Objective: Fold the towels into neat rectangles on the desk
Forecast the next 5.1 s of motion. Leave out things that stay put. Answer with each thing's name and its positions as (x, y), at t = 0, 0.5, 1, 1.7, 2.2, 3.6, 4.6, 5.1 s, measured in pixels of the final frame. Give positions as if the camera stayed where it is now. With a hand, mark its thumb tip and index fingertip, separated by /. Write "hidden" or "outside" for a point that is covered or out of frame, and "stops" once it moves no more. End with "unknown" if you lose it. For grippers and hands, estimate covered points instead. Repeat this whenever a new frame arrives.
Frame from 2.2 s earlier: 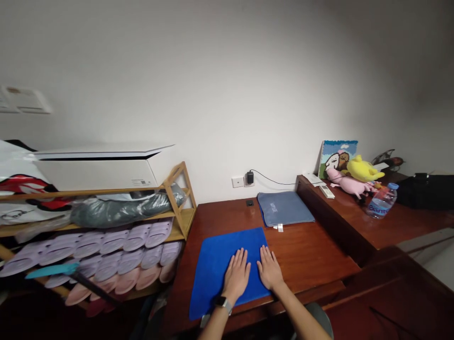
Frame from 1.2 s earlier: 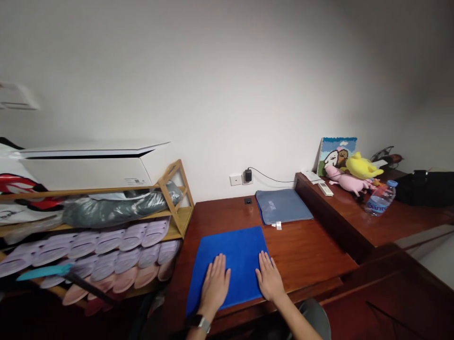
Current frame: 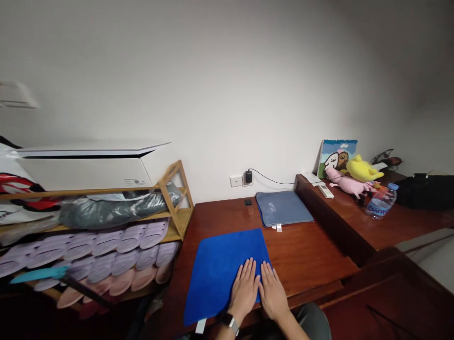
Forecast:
left hand: (254, 277)/(254, 261) (210, 288)/(205, 272) (235, 268)/(234, 253) (211, 260)/(207, 249) (238, 251)/(238, 239) (227, 247)/(226, 238) (247, 242)/(246, 233) (209, 251)/(206, 242)
right hand: (257, 282)/(258, 265) (255, 270)/(258, 256) (254, 255)/(257, 243) (252, 246)/(254, 235) (251, 243)/(254, 233) (251, 238)/(253, 229) (251, 240)/(253, 230) (252, 244)/(254, 233)

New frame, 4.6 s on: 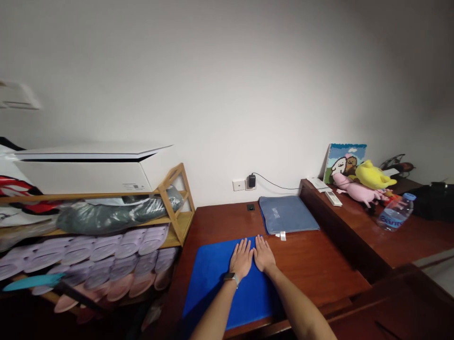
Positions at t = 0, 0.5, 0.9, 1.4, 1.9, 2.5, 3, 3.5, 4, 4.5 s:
small square blue towel: (230, 282) (230, 282) (230, 282) (230, 282) (230, 282) (230, 282) (230, 282) (253, 290) (294, 264) (290, 192)
left hand: (249, 249)/(249, 239) (210, 258)/(208, 247) (233, 256)/(233, 243) (209, 272)/(207, 257) (226, 269)/(224, 253) (193, 294)/(193, 277) unknown
right hand: (254, 248)/(256, 237) (255, 251)/(257, 240) (255, 259)/(258, 246) (256, 259)/(258, 246) (256, 271)/(258, 257) (257, 272)/(257, 257) (276, 321)/(268, 307) (315, 296)/(301, 285) (331, 222)/(327, 223) (321, 191)/(318, 190)

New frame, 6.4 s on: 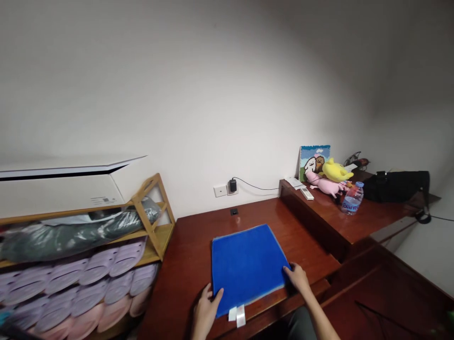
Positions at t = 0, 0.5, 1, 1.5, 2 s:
small square blue towel: (248, 265) (252, 269) (243, 272) (239, 271) (240, 265)
gray-blue towel: (250, 270) (254, 274) (244, 276) (222, 268) (228, 266)
right hand: (283, 265)/(287, 265) (283, 268)/(289, 273) (266, 262)/(266, 253) (234, 317)/(224, 289) (251, 312)/(241, 281)

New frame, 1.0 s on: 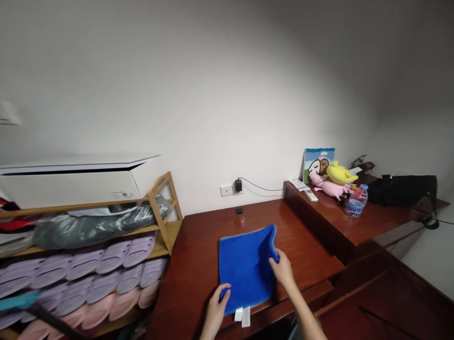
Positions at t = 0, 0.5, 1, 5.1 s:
gray-blue towel: (248, 271) (228, 263) (234, 260) hidden
left hand: (231, 286)/(229, 284) (230, 283)/(227, 287) (240, 274)/(232, 271) (200, 291)/(203, 284)
right hand: (270, 259)/(269, 251) (238, 311)/(229, 284) (255, 306)/(245, 276) unknown

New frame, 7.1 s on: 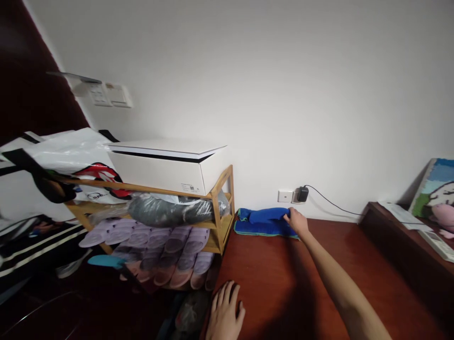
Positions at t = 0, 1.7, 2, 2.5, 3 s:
long blue towel: (270, 216) outside outside outside outside
left hand: (237, 304)/(241, 285) outside outside outside/(300, 336) (171, 283)/(183, 263)

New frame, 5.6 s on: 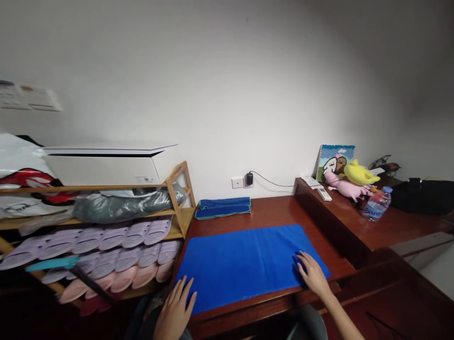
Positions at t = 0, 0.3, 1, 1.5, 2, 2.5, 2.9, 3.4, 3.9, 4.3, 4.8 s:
right hand: (300, 264)/(296, 258) (297, 273)/(296, 261) (253, 252)/(253, 241) (265, 238)/(268, 230) (296, 234)/(299, 228) (227, 249)/(229, 237) (292, 234)/(295, 227) (292, 231)/(294, 225) (248, 245)/(249, 235) (297, 234)/(300, 227) (237, 260)/(239, 245)

